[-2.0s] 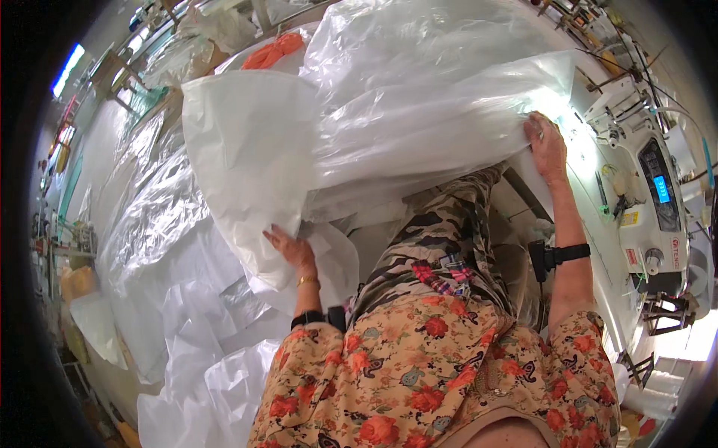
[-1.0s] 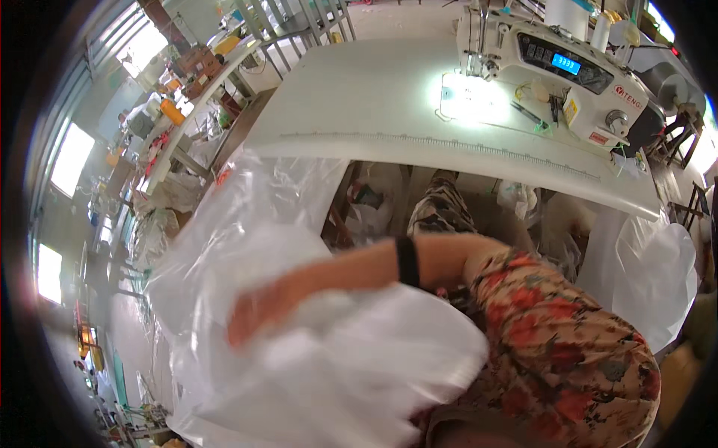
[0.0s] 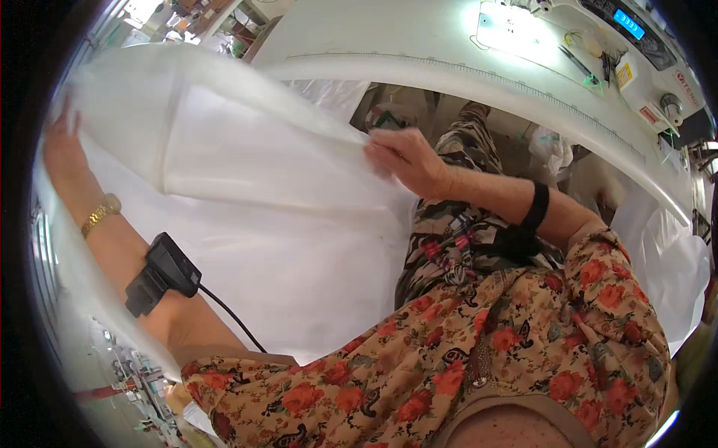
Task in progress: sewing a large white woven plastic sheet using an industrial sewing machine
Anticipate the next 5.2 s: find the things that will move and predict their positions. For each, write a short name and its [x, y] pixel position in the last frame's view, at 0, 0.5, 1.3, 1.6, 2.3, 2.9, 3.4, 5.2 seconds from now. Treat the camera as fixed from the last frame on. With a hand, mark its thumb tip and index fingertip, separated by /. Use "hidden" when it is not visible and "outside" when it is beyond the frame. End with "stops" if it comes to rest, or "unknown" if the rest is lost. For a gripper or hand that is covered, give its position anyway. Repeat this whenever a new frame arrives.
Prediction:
white woven plastic sheet: [258, 202] [304, 208] [266, 218] [388, 162] [494, 164] [521, 133] [491, 143] [453, 111]
bulky white plastic sack: [668, 269] [668, 269] [668, 269] [668, 269] [668, 269] [668, 269] [685, 317] [670, 285]
right hand: [363, 148]/[377, 153] [271, 101]/[298, 95] [433, 189]/[440, 182] [544, 136]/[541, 135] [562, 174]/[557, 154] [627, 250]/[642, 231] [618, 331]/[616, 332] [612, 191]/[600, 185]

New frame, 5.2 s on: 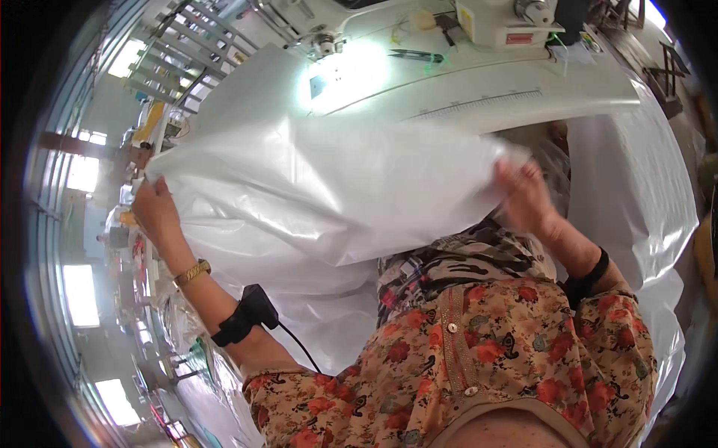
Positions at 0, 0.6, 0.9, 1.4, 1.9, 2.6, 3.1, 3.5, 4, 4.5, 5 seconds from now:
white woven plastic sheet: [320, 207] [287, 177] [258, 218] [251, 274] [253, 285] [252, 290] [306, 280] [303, 246] [285, 229] [320, 182] [306, 171]
left hand: [159, 182]/[155, 183] [261, 294]/[247, 282] [426, 286]/[429, 280] [369, 189]/[359, 179] [378, 196]/[363, 187] [371, 193]/[342, 175] [319, 188]/[299, 177] [217, 173]/[205, 169] [85, 156]/[98, 147] [168, 86]/[174, 86] [201, 67]/[204, 64]
right hand: [499, 159]/[487, 161] [405, 13]/[412, 28] [343, 63]/[354, 80] [373, 174]/[358, 179] [398, 183]/[354, 175] [383, 205]/[383, 194] [352, 173]/[349, 158] [319, 183]/[324, 181] [361, 234]/[351, 212] [419, 126]/[420, 104] [302, 181]/[288, 187]

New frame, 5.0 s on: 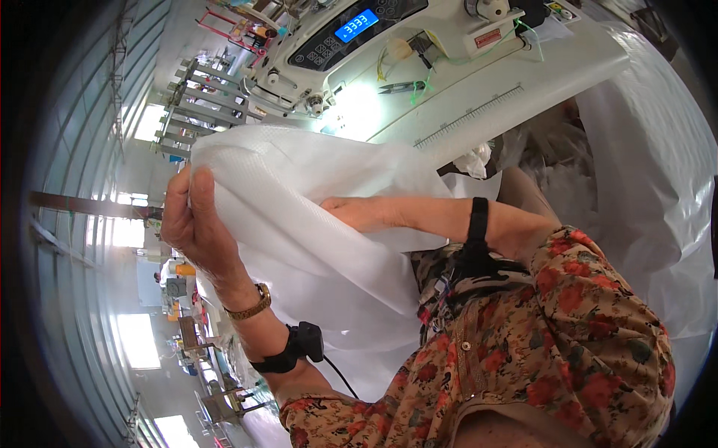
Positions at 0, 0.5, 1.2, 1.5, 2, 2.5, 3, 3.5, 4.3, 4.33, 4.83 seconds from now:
white woven plastic sheet: [309, 224] [310, 232] [310, 235] [312, 236] [314, 237] [309, 242] [319, 253] [319, 253] [381, 270] [381, 270] [342, 302]
left hand: [197, 172]/[202, 163] [201, 174]/[206, 167] [205, 189]/[215, 187] [206, 194]/[212, 189] [206, 195]/[215, 190] [210, 192]/[216, 189] [173, 239]/[180, 224] [179, 254]/[179, 235] [373, 190]/[373, 197] stops
right hand: [314, 230]/[307, 235] [373, 220]/[391, 219] [365, 268]/[358, 244] [366, 265]/[363, 256] [357, 266]/[362, 258] [363, 270]/[370, 259] [364, 183]/[375, 172] [369, 181]/[371, 156] [437, 220]/[441, 205] [423, 207]/[425, 191] [391, 192]/[398, 186]

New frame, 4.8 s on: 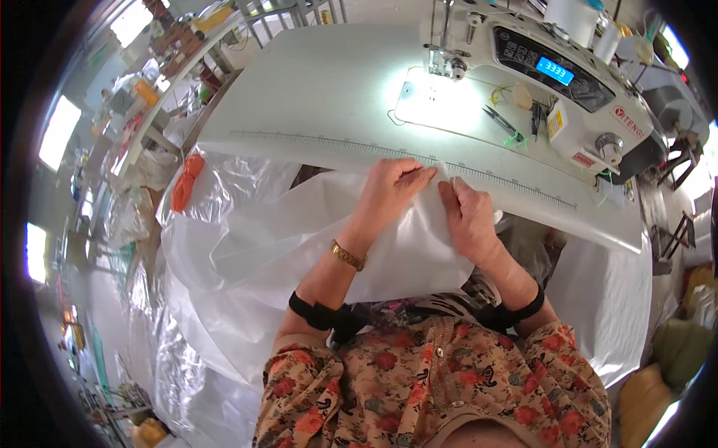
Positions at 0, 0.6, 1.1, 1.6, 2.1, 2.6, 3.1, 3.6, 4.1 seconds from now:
white woven plastic sheet: [303, 246] [297, 251] [286, 240] [288, 174] [291, 202] [291, 195] [292, 197] [288, 191] [300, 171]
left hand: [430, 172]/[413, 181] [438, 160]/[419, 170] [447, 134]/[431, 142] [467, 65]/[445, 73] [449, 91]/[440, 99] [440, 107]/[435, 103] [435, 99]/[429, 97] [435, 146]/[434, 114] [430, 141]/[428, 115]
right hand: [438, 189]/[442, 188] [443, 208]/[448, 173] [445, 160]/[435, 169] [466, 98]/[469, 93] [452, 127]/[457, 104] [449, 116]/[448, 114] [443, 122]/[442, 116] [437, 123]/[440, 120] [430, 123]/[432, 122]

